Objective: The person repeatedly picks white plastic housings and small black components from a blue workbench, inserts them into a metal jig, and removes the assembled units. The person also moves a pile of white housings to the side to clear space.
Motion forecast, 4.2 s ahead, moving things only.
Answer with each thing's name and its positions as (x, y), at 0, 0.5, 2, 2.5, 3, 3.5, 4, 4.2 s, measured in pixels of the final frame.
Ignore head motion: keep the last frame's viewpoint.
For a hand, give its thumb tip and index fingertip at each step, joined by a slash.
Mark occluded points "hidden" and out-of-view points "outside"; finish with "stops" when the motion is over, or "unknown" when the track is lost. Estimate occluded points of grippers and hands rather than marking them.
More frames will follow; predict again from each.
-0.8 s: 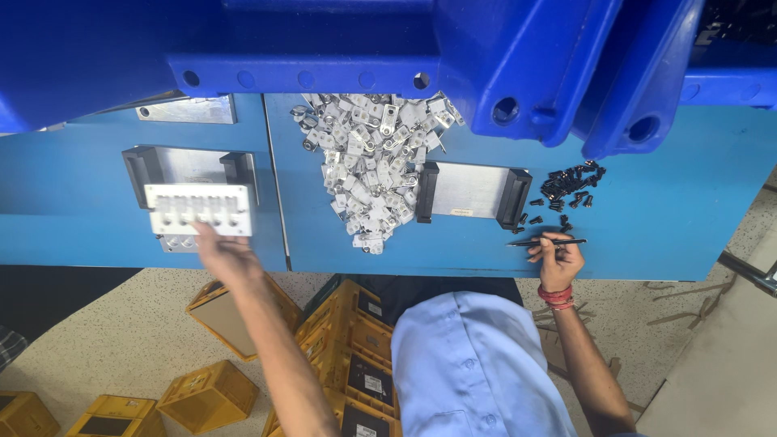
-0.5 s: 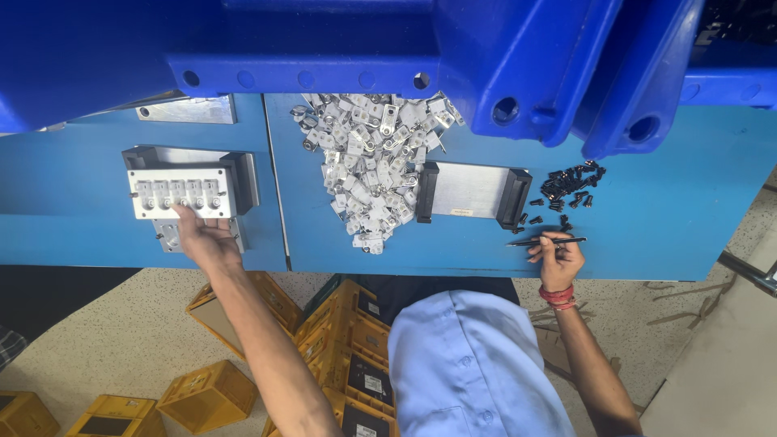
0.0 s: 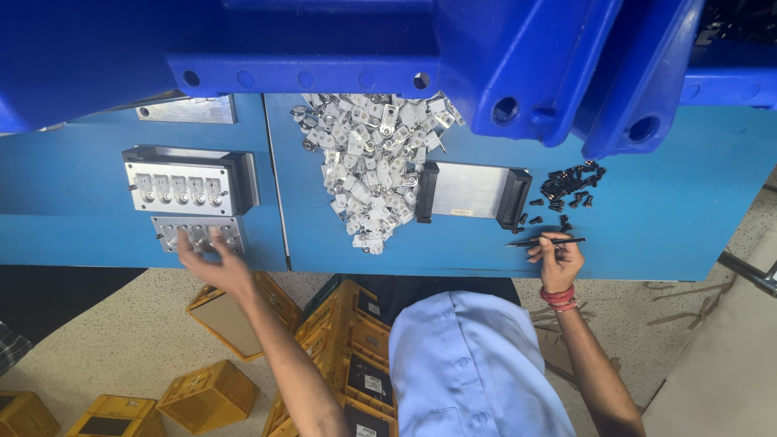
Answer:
metal jig plate with five slots: (198, 233) (212, 237) (423, 265) (476, 201) stops
thin black screwdriver: (548, 243) (544, 245) (550, 247) (562, 242) (534, 234) hidden hidden hidden
small white housing: hidden hidden hidden hidden (375, 245) (416, 272) (451, 282) (451, 282)
left hand: (212, 229)/(182, 232) (255, 235)/(212, 243) (419, 288)/(437, 238) (471, 207)/(505, 164) (387, 259)/(355, 255) (424, 270)/(414, 273) (455, 285)/(456, 268) (456, 284)/(457, 266)
right hand: (544, 238)/(545, 234) (541, 242)/(542, 237) (553, 242)/(545, 243) (565, 243)/(547, 242) (508, 235)/(528, 230) (499, 285)/(499, 275) (489, 284)/(477, 276) (500, 330)/(487, 317)

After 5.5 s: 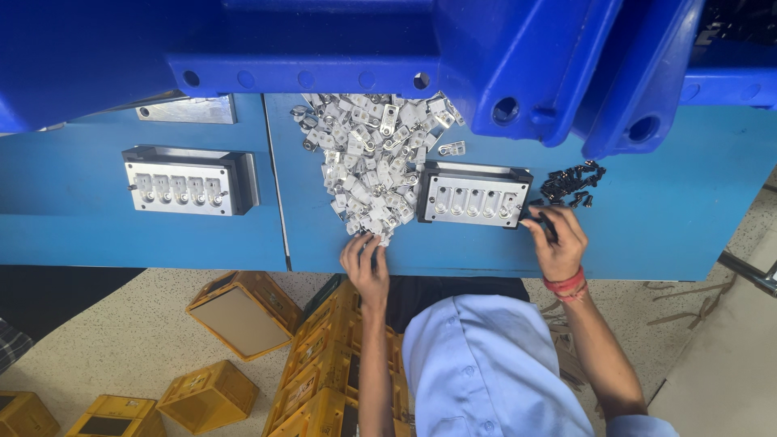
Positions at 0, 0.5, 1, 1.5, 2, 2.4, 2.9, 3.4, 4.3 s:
thin black screwdriver: (546, 226) (537, 227) (515, 269) (489, 320) (488, 293) (525, 267) (570, 235) (537, 271) (491, 321)
small white housing: (373, 240) (403, 248) (426, 264) (452, 282) (470, 289) (493, 211) (492, 203) stops
small white housing: hidden hidden (399, 234) (399, 234) (399, 234) (399, 235) (435, 266) (467, 273) (454, 281)
left hand: (382, 246)/(376, 239) (404, 254)/(392, 249) (460, 292)/(462, 277) (454, 285)/(457, 264) (478, 324)/(468, 276) (404, 249)/(399, 232) (442, 270)/(427, 261) (468, 276)/(469, 259) (465, 284)/(462, 268)
right hand: (521, 221)/(532, 205) (522, 227)/(531, 216) (467, 295)/(470, 284) (495, 339)/(485, 324) (474, 302)/(478, 278) (484, 226)/(501, 204) (549, 226)/(554, 214) (511, 262)/(515, 261) (490, 333)/(479, 321)

